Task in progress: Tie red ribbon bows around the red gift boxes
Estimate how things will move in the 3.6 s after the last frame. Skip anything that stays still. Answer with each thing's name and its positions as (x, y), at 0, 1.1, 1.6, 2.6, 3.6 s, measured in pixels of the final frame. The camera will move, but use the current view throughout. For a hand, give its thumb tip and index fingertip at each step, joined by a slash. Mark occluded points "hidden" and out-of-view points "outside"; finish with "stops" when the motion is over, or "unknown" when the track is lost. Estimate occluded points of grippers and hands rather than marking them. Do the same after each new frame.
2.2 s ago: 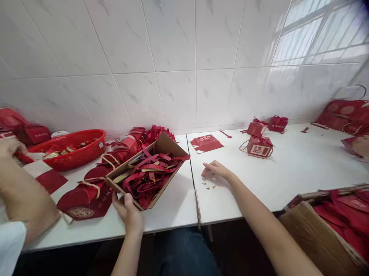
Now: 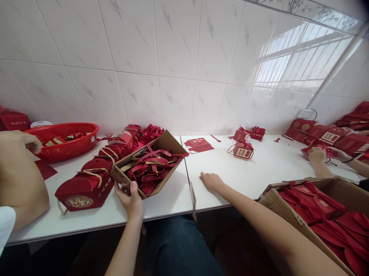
cardboard box of red straps: (151, 165) (151, 169) (153, 172) (148, 167) (154, 162)
stack of flat printed box blanks: (193, 195) (193, 195) (193, 195) (193, 195) (203, 213)
left hand: (133, 182)/(116, 180) (133, 184)/(116, 183) (133, 185)/(116, 183) (133, 181)/(114, 180) (149, 173)/(134, 168)
right hand: (201, 177)/(203, 179) (164, 138)/(166, 144) (151, 139)/(155, 139) (196, 193)/(202, 196) (206, 218)/(200, 224)

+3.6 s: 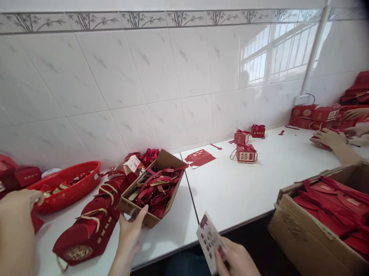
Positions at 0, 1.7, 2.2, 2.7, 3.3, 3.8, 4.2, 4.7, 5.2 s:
cardboard box of red straps: (155, 188) (199, 149) (189, 149) (186, 149) stops
stack of flat printed box blanks: (211, 242) hidden hidden (235, 187) (200, 144) (186, 137) stops
left hand: (147, 203)/(134, 200) (205, 161)/(206, 161) (195, 161)/(197, 160) (199, 166)/(198, 163) (197, 185)/(197, 179) (195, 185)/(197, 179) (196, 185)/(197, 180) (196, 183)/(196, 179) (196, 191)/(194, 183)

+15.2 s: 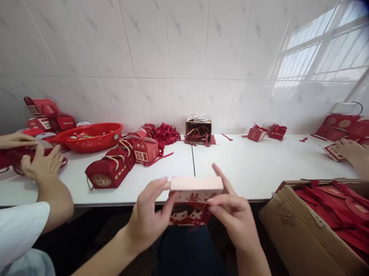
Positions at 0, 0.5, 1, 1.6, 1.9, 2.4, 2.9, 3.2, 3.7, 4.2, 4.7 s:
white and red cartoon couple gift box: (193, 201) (190, 240) (191, 245) (210, 232) (219, 232) (221, 240) (218, 233) (217, 234) (216, 236) (208, 243) (203, 244)
short red handle strap: (194, 230) (188, 240) (196, 250) (194, 229) (177, 230) (195, 252) (199, 256) (198, 257) (192, 268) outside (189, 272)
left hand: (173, 190)/(171, 182) (181, 222)/(183, 228) (183, 239)/(191, 242) (196, 225)/(182, 198) (174, 229)/(173, 230) (189, 240)/(208, 237) (199, 248)/(213, 241) (198, 250)/(212, 244) (191, 260)/(205, 259) (188, 272)/(202, 269) (190, 255)/(188, 238)
right hand: (211, 209)/(208, 210) (197, 227)/(193, 226) (202, 233)/(193, 239) (216, 221)/(226, 225) (220, 234)/(233, 237) (216, 259)/(229, 264) (214, 250)/(225, 257) (212, 251)/(223, 258) (212, 257)/(220, 270) (205, 265)/(216, 275) (200, 260)/(200, 248)

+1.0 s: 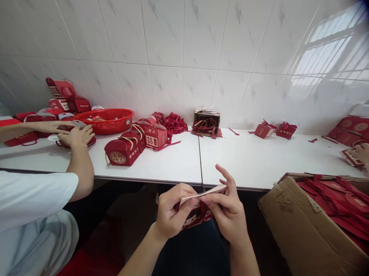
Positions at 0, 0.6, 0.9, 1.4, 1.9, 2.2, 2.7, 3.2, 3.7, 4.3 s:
white and red cartoon couple gift box: (199, 205) (223, 196) (244, 192) hidden hidden hidden hidden hidden (264, 184) (263, 171)
short red handle strap: (203, 210) (201, 196) (188, 193) (203, 208) (206, 211) (205, 212) (200, 219) (198, 228) (198, 221) (206, 214)
left hand: (193, 201)/(200, 203) (202, 195)/(191, 172) (186, 191)/(186, 191) (199, 199)/(216, 196) (207, 207)/(219, 201) (205, 209)/(218, 204) (199, 215)/(211, 214) (197, 221)/(210, 217) (198, 212)/(199, 197) (203, 205)/(203, 198)
right hand: (208, 199)/(201, 201) (221, 190)/(230, 194) (224, 201)/(235, 203) (220, 216)/(232, 217) (218, 211)/(228, 213) (217, 211)/(226, 214) (216, 215)/(223, 222) (211, 219)/(221, 222) (207, 216)/(208, 206) (212, 209)/(208, 204)

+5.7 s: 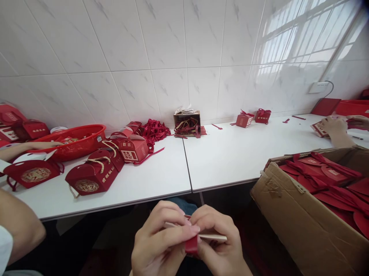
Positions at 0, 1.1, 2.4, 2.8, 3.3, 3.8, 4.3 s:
white and red cartoon couple gift box: (195, 232) (222, 167) (248, 125) stops
short red handle strap: (191, 245) (224, 143) hidden hidden hidden hidden hidden
long red ribbon: (156, 152) (156, 152) (179, 186) (185, 198) (189, 220) (191, 224) (225, 192)
left hand: (189, 236)/(200, 234) (148, 208)/(136, 191) (177, 190)/(182, 193) (178, 202)/(173, 215) unknown
right hand: (191, 241)/(193, 240) (220, 182)/(226, 172) (182, 186)/(178, 192) (199, 187)/(196, 185) (223, 184)/(223, 180) (217, 177)/(215, 169) (228, 138)/(230, 134)

